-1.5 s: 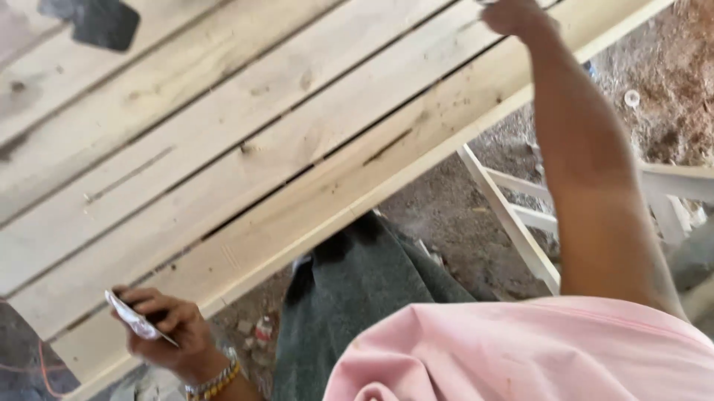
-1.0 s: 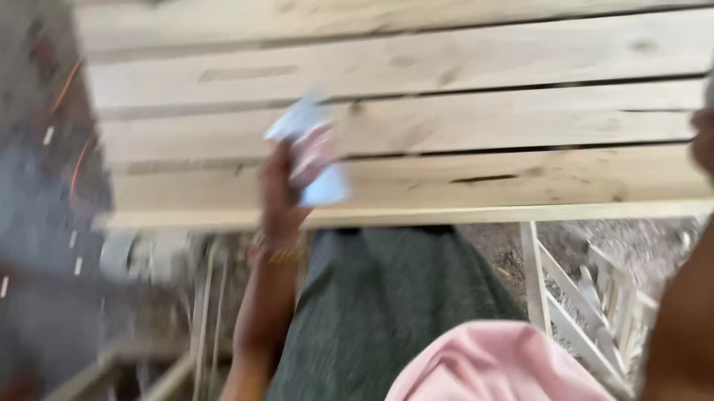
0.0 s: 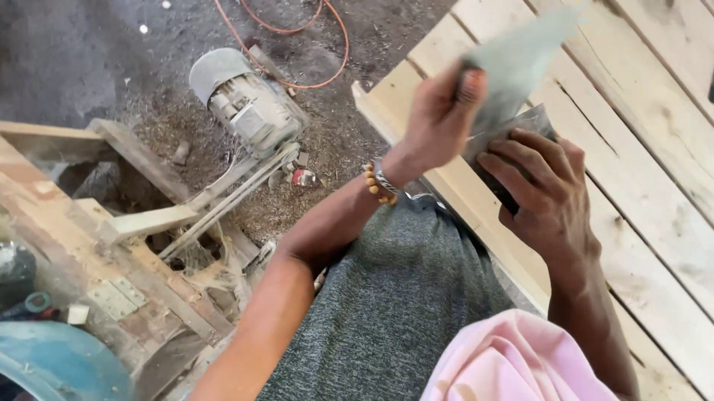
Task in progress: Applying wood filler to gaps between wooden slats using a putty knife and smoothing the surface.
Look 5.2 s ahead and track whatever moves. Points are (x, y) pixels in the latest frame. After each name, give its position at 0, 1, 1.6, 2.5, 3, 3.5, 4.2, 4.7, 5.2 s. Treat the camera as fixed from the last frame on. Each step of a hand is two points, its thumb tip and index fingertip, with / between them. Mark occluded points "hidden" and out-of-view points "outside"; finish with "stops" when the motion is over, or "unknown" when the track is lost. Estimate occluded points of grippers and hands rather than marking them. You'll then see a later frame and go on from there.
wide metal scraper with pink filler: (515, 65) hidden (414, 83) (679, 194) (622, 158) (642, 240) (637, 251) (641, 180) outside
black-handled putty knife: (508, 150) (493, 82) (507, 96) outside (704, 288) (683, 295) (707, 310) outside outside
left hand: (468, 81)/(473, 98) outside (397, 75)/(417, 86) (660, 188)/(657, 191) (603, 137)/(601, 137) (634, 216)/(622, 229) (651, 210)/(641, 222) (647, 142)/(640, 149) outside
right hand: (507, 175)/(491, 156) (502, 98)/(486, 73) (501, 123)/(514, 79) (684, 250)/(711, 233) (662, 293)/(707, 288) (645, 326)/(668, 294) (667, 325)/(704, 300) outside outside

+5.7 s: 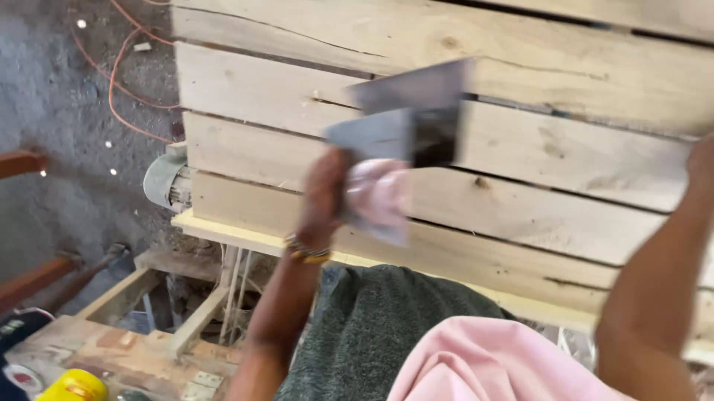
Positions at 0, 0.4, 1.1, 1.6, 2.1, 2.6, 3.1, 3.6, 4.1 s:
wide metal scraper with pink filler: (374, 173) (152, 273) (112, 397) (117, 356) (429, 321) (687, 252) (641, 164) (609, 185) (590, 186)
black-handled putty knife: (422, 109) (119, 213) (60, 395) (58, 323) (589, 375) (704, 310) outside outside outside
left hand: (341, 155)/(370, 155) (108, 268)/(140, 259) outside/(100, 400) (89, 375)/(101, 345) (408, 289)/(438, 289) (688, 225)/(668, 231) (642, 134)/(636, 123) (601, 153)/(597, 146) (568, 163)/(572, 156)
right hand: (486, 131)/(472, 93) (325, 168)/(311, 139) (127, 255)/(105, 244) (258, 239)/(260, 208) (550, 367)/(584, 364) (666, 352)/(682, 325) outside outside outside

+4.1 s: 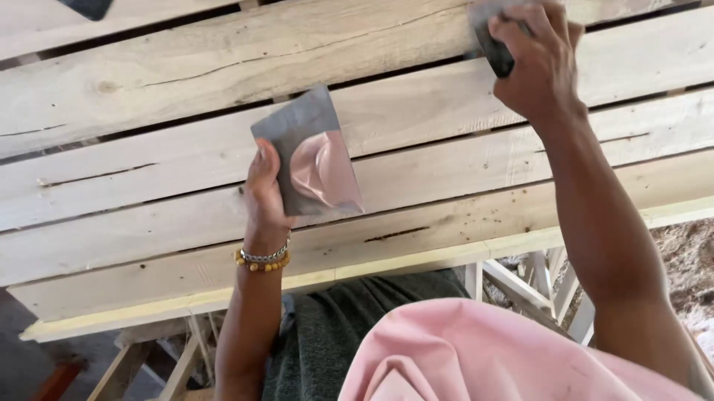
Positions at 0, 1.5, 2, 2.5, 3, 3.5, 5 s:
wide metal scraper with pink filler: (309, 154) (293, 156) (243, 168) (215, 194) (136, 182) (131, 192) (24, 162)
black-handled putty knife: (493, 36) (379, 62) (352, 66) (322, 77) (351, 72) (219, 94) (153, 105)
left hand: (257, 149)/(284, 132) (239, 151)/(277, 135) (202, 178)/(232, 161) (167, 185)/(198, 174) (89, 181)/(123, 164) (78, 183)/(116, 170) outside/(4, 137)
right hand: (514, 64)/(501, 34) (399, 80)/(387, 66) (365, 105)/(341, 73) (349, 100)/(318, 71) (365, 90)/(351, 64) (239, 113)/(216, 80) (181, 135)/(138, 108)

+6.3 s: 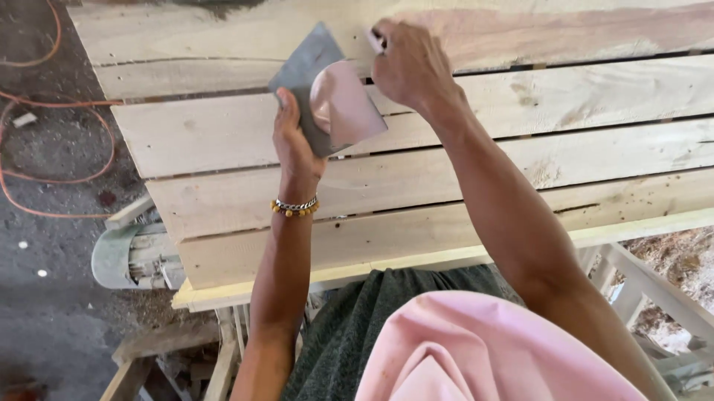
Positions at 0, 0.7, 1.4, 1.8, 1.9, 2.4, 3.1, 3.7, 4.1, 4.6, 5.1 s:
wide metal scraper with pink filler: (327, 94) (388, 150) (183, 155) (118, 151) (124, 159) (124, 165) (120, 148) (116, 145) (15, 107) (21, 125) (77, 126)
black-handled putty knife: (376, 40) (458, 162) (347, 72) (327, 80) (323, 69) (317, 76) (218, 91) (172, 145) (166, 131) (135, 86) (195, 83)
left hand: (279, 89)/(303, 78) (351, 123)/(369, 130) (126, 164)/(150, 135) (51, 148)/(85, 135) (60, 153)/(95, 141) (59, 158)/(94, 146) (62, 148)/(111, 130) (52, 117)/(104, 121) outside outside (2, 130)/(45, 107)
right hand: (401, 57)/(387, 34) (456, 190)/(441, 170) (368, 93)/(341, 59) (348, 90)/(331, 63) (345, 99)/(320, 72) (328, 101)/(304, 76) (245, 119)/(212, 83) (205, 168)/(134, 148) (193, 166)/(137, 144) (173, 127)/(122, 83) (220, 117)/(177, 76)

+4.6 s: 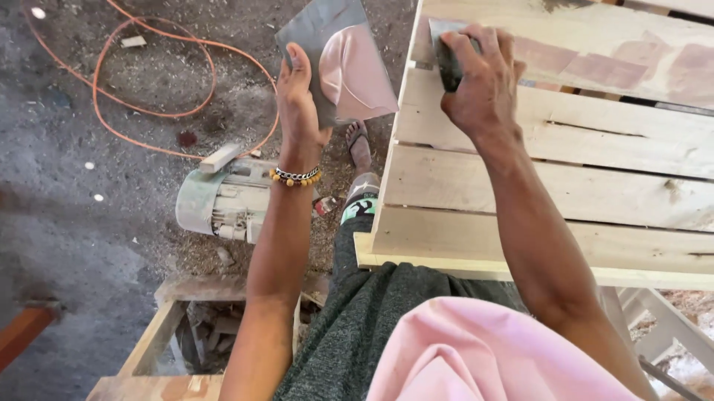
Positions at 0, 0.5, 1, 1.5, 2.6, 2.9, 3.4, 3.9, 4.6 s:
wide metal scraper with pink filler: (340, 61) (364, 73) (345, 86) (338, 74) (333, 43) (339, 43) (333, 62) (323, 66) (324, 68)
black-handled putty knife: (448, 51) (505, 62) (651, 56) (396, 20) (466, 11) outside outside outside hidden
left hand: (287, 45)/(310, 30) (313, 62)/(335, 46) (299, 78)/(322, 64) (290, 74)/(324, 62) (278, 22)/(304, 9) (288, 33)/(312, 32) (288, 53)/(309, 48) (278, 52)/(306, 46) (281, 56)/(302, 48)
right hand: (453, 97)/(445, 46) (502, 98)/(499, 52) (649, 66)/(656, 43) (418, 54)/(406, 19) (469, 43)/outside (478, 34)/outside outside outside outside

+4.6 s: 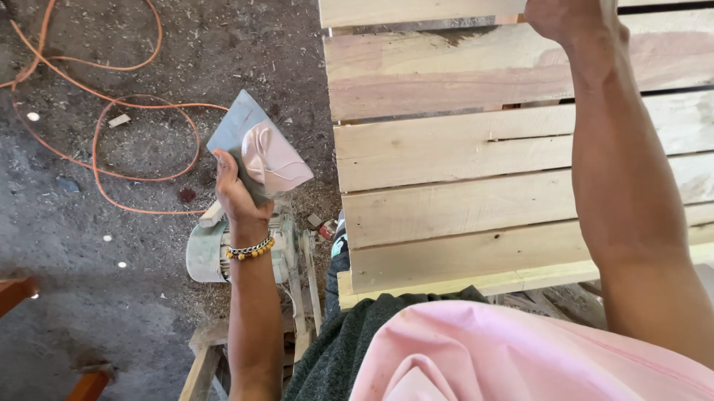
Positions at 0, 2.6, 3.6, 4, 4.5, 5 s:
wide metal scraper with pink filler: (259, 147) (270, 139) (324, 179) (330, 168) (328, 160) (323, 161)
black-handled putty knife: hidden (529, 67) (397, 205) (415, 215) (488, 169) (527, 139)
left hand: (213, 151)/(235, 134) (213, 153)/(240, 123) (287, 166)/(306, 174) (286, 159)/(301, 173) (282, 151)/(291, 126) (280, 162)/(294, 138)
right hand: outside/(546, 2) (507, 105)/(484, 82) (411, 232)/(376, 211) (419, 236)/(398, 219) (484, 192)/(476, 169) (525, 160)/(521, 134)

